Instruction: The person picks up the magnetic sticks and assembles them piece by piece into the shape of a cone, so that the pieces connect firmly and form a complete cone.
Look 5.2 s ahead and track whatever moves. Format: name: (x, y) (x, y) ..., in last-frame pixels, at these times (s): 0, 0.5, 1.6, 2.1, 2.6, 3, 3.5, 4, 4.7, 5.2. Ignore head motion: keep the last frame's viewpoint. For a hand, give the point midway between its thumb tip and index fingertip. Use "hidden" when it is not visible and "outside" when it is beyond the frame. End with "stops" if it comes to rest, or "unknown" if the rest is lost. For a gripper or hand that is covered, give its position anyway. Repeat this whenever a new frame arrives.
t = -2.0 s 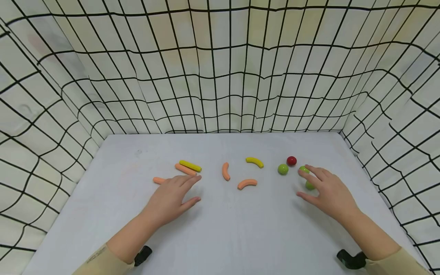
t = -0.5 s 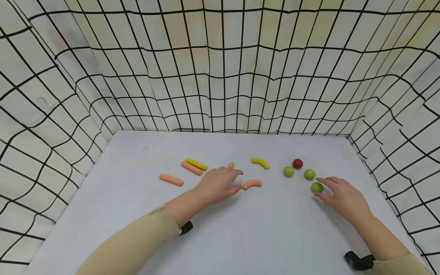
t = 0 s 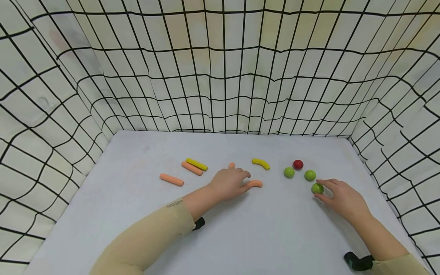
curved peach magnetic stick: (254, 183) (254, 183) (256, 184) (252, 185) (243, 183) (238, 184) stops
green magnetic ball: (318, 189) (317, 188) (316, 188) (313, 188) (304, 187) (292, 184) (275, 183) (258, 184) (251, 186) (251, 186)
left hand: (244, 180) (241, 185) (244, 185) (241, 187) (230, 186) (225, 188) (225, 189) (225, 189) stops
right hand: (307, 190) (307, 190) (306, 190) (303, 190) (294, 188) (282, 186) (265, 184) (249, 185) (242, 188) (241, 188)

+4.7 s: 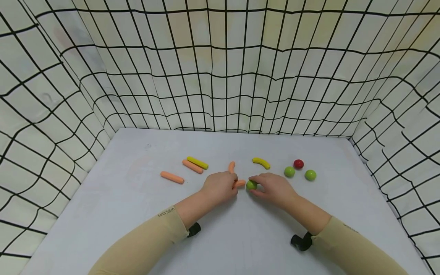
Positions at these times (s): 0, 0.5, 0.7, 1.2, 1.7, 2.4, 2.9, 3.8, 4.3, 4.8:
curved peach magnetic stick: (239, 184) (240, 185) (239, 187) (238, 191) (238, 194) (235, 202) (236, 204) stops
green magnetic ball: (252, 185) (251, 185) (251, 186) (249, 187) (248, 189) (248, 188) (247, 188) (244, 190) stops
left hand: (227, 186) (229, 187) (230, 189) (229, 195) (229, 198) (232, 189) (232, 192) (231, 193) (232, 189) (236, 189)
right hand: (242, 187) (242, 186) (241, 187) (239, 188) (239, 190) (242, 188) (242, 188) (240, 189) (247, 179) (252, 164)

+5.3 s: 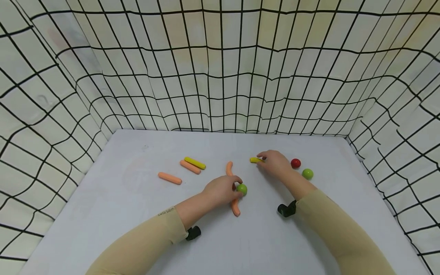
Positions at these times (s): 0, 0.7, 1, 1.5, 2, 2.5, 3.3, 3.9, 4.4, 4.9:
curved peach magnetic stick: (234, 207) (234, 207) (234, 207) (234, 207) (234, 207) (234, 207) (237, 209) (242, 212) (244, 215) (244, 215)
green magnetic ball: (242, 189) (242, 189) (242, 189) (242, 189) (243, 189) (243, 189) (242, 190) (240, 193) (239, 198) (238, 199)
curved yellow magnetic stick: (257, 160) (256, 161) (256, 163) (257, 172) (258, 185) (257, 188) (253, 186) (247, 186) (243, 188) (242, 189)
left hand: (233, 189) (234, 189) (234, 189) (234, 189) (235, 189) (235, 189) (235, 189) (232, 193) (229, 197) (229, 196)
right hand: (249, 161) (248, 162) (248, 164) (249, 173) (251, 185) (248, 188) (246, 187) (241, 185) (235, 188) (234, 189)

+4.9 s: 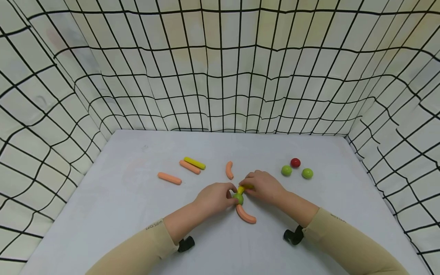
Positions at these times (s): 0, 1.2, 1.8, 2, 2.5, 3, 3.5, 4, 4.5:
green magnetic ball: (286, 170) (286, 170) (286, 170) (285, 169) (284, 169) (277, 173) (267, 180) (257, 184) (255, 184)
left hand: (229, 196) (238, 183) stops
right hand: (234, 189) (271, 168) (278, 170) (276, 169) (275, 169) (267, 173) (258, 181) (249, 184) (246, 184)

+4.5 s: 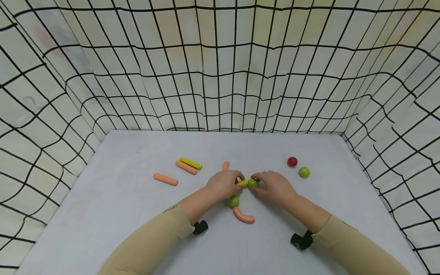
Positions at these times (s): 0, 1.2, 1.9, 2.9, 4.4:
curved peach magnetic stick: (242, 217) (236, 224) stops
green magnetic ball: (234, 202) (224, 209) stops
curved yellow magnetic stick: (241, 184) (228, 191) stops
green magnetic ball: (252, 183) (240, 187) stops
left hand: (235, 184) (223, 190) (221, 191) stops
right hand: (243, 184) (232, 189) (232, 183) (220, 167) (220, 171)

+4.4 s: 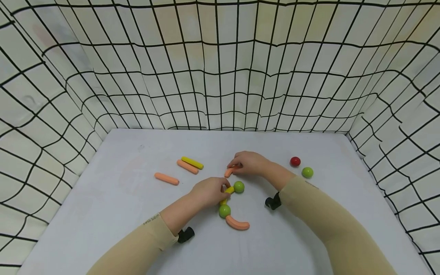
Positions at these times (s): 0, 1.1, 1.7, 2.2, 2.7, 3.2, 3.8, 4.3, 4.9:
curved peach magnetic stick: (236, 225) (236, 225) (236, 225) (236, 225) (241, 224) (248, 223) (252, 223) stops
green magnetic ball: (225, 211) (225, 211) (225, 211) (225, 211) (227, 212) (232, 214) (235, 218) stops
curved yellow magnetic stick: (227, 193) (225, 200) (225, 200) (225, 200) (226, 201) (228, 203) (227, 206) (228, 208) (227, 205)
curved peach magnetic stick: (230, 171) (252, 175) (255, 183) (253, 184) (250, 181) (246, 179) (241, 180) (240, 180) (244, 179)
left hand: (221, 192) (225, 185) (231, 185) (233, 186) (232, 186) (230, 186) (226, 189) (226, 190) (231, 180)
right hand: (222, 171) (244, 176) (248, 185) (245, 186) (243, 182) (239, 179) (234, 180) (233, 181) (248, 170)

